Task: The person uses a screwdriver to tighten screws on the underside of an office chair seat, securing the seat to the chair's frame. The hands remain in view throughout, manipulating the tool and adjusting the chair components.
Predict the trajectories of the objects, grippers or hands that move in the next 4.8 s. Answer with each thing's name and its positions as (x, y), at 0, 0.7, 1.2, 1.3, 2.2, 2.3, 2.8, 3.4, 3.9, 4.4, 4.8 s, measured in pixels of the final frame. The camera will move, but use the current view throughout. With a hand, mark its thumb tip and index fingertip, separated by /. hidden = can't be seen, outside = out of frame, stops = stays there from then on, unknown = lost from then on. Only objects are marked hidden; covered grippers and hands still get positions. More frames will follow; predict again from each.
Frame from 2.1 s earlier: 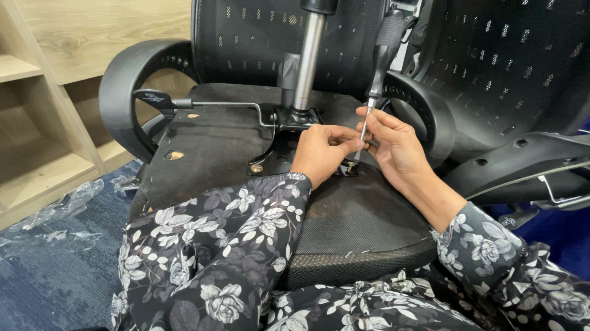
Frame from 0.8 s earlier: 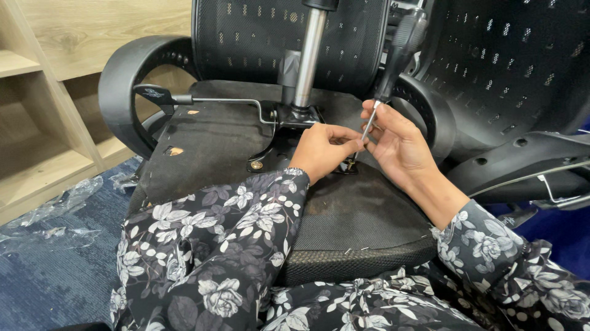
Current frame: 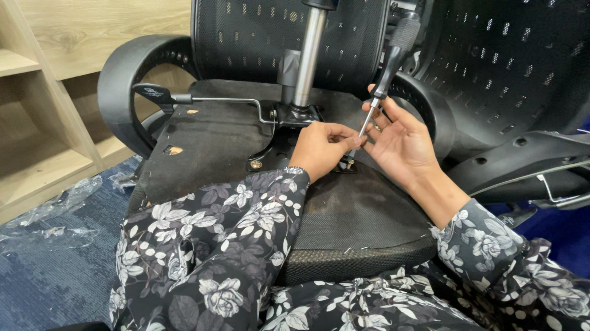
black-handled screwdriver: (383, 85) (383, 85) (372, 83) (378, 83) (376, 84) stops
right hand: (391, 99)/(371, 89) (383, 105)/(380, 106) (377, 113)/(359, 99) (376, 113)/(362, 100) (371, 118)/(362, 110) (374, 116)/(356, 108) (372, 117)/(352, 110) (368, 121)/(371, 122) (376, 114)/(361, 115) (373, 117)/(358, 114) (374, 112)/(355, 114)

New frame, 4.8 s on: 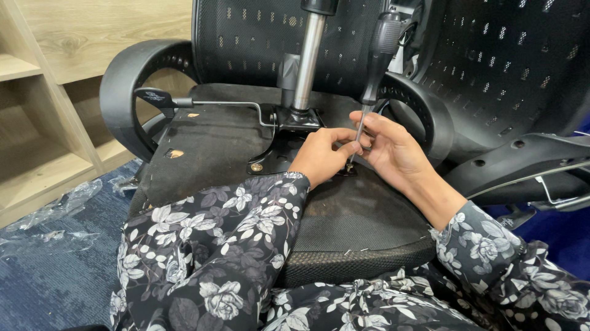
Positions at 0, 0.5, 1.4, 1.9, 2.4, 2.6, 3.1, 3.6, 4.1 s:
black-handled screwdriver: (371, 90) (358, 96) (382, 87) (401, 96) (404, 101) (406, 100) (403, 95) (402, 95) (400, 101)
left hand: (359, 144)/(363, 139) (360, 155)/(352, 149) (357, 137)/(360, 130) (348, 126)/(353, 128) (340, 123)/(340, 121) (337, 126)/(334, 122) (350, 131)/(343, 132) (352, 134)/(346, 134) (354, 129)/(343, 134)
right hand: (371, 115)/(353, 117) (359, 131)/(363, 131) (375, 115)/(361, 112) (384, 110)/(375, 110) (387, 107)/(380, 111) stops

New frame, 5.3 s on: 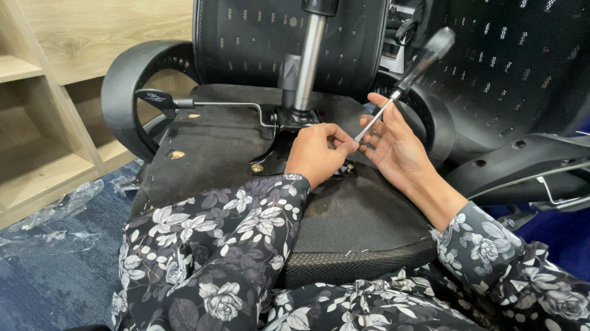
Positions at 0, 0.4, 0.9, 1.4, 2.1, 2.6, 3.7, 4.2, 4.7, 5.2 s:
black-handled screwdriver: (402, 88) (392, 81) (386, 83) (372, 90) (368, 91) (370, 92) (389, 99) (376, 92) (357, 74) (369, 90)
left hand: (354, 145)/(349, 144) (354, 150)/(349, 147) (350, 138)/(351, 135) (359, 147)/(351, 145) (356, 148)/(349, 144) (356, 148)/(354, 144) (359, 139)/(356, 132) (357, 138)/(362, 131) (355, 132)/(358, 119) (357, 143)/(359, 132)
right hand: (390, 107)/(370, 99) (377, 116)/(367, 91) (371, 117)/(361, 96) (365, 124)/(351, 113) (363, 127)/(350, 119) (370, 120)/(352, 114) (372, 121)/(361, 116) (376, 112)/(355, 103) (365, 92)/(349, 87) (380, 96)/(362, 96)

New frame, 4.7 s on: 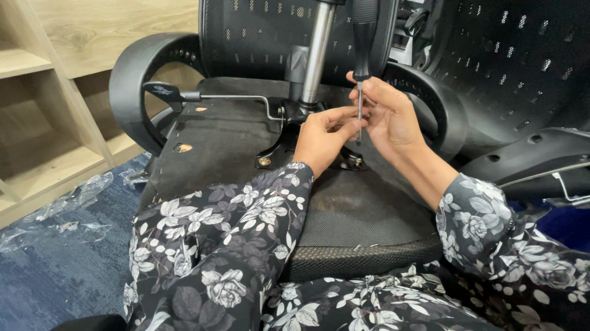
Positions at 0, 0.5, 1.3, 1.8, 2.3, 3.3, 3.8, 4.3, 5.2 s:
black-handled screwdriver: (361, 64) (373, 82) (375, 83) stops
left hand: (359, 125)/(363, 112) (361, 135)/(363, 125) (363, 135)/(365, 124) (363, 135)/(363, 122) (362, 133)/(364, 121) (363, 138)/(364, 126) (363, 139)/(364, 128) (364, 140)/(364, 128) (365, 137)/(369, 126)
right hand: (370, 83)/(353, 78) (385, 87)/(366, 88) (390, 86)/(369, 87) (390, 85)/(371, 86) (388, 88)/(372, 87) (389, 87)/(378, 93) (385, 89)/(365, 82) (386, 89)/(371, 86) (388, 86)/(374, 83)

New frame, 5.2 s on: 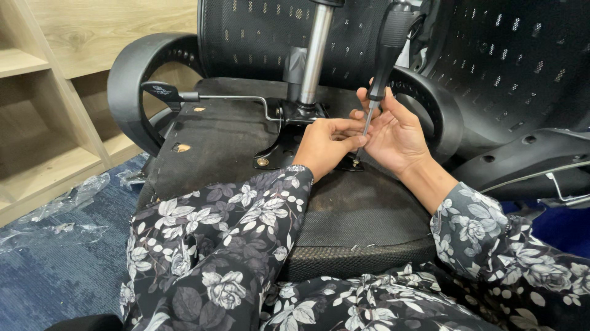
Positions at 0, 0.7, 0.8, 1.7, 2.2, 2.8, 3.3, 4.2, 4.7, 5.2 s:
left hand: (365, 139)/(369, 128) (365, 142)/(364, 129) (366, 143)/(364, 128) (363, 141)/(362, 129) (363, 143)/(361, 134) stops
right hand: (388, 88)/(374, 85) (385, 95)/(370, 86) (386, 97)/(377, 89) (387, 92)/(371, 84) (398, 84)/(369, 89) (385, 94)/(372, 99) (387, 90)/(358, 91) (391, 90)/(363, 84) (388, 92)/(373, 88) (387, 90)/(367, 85)

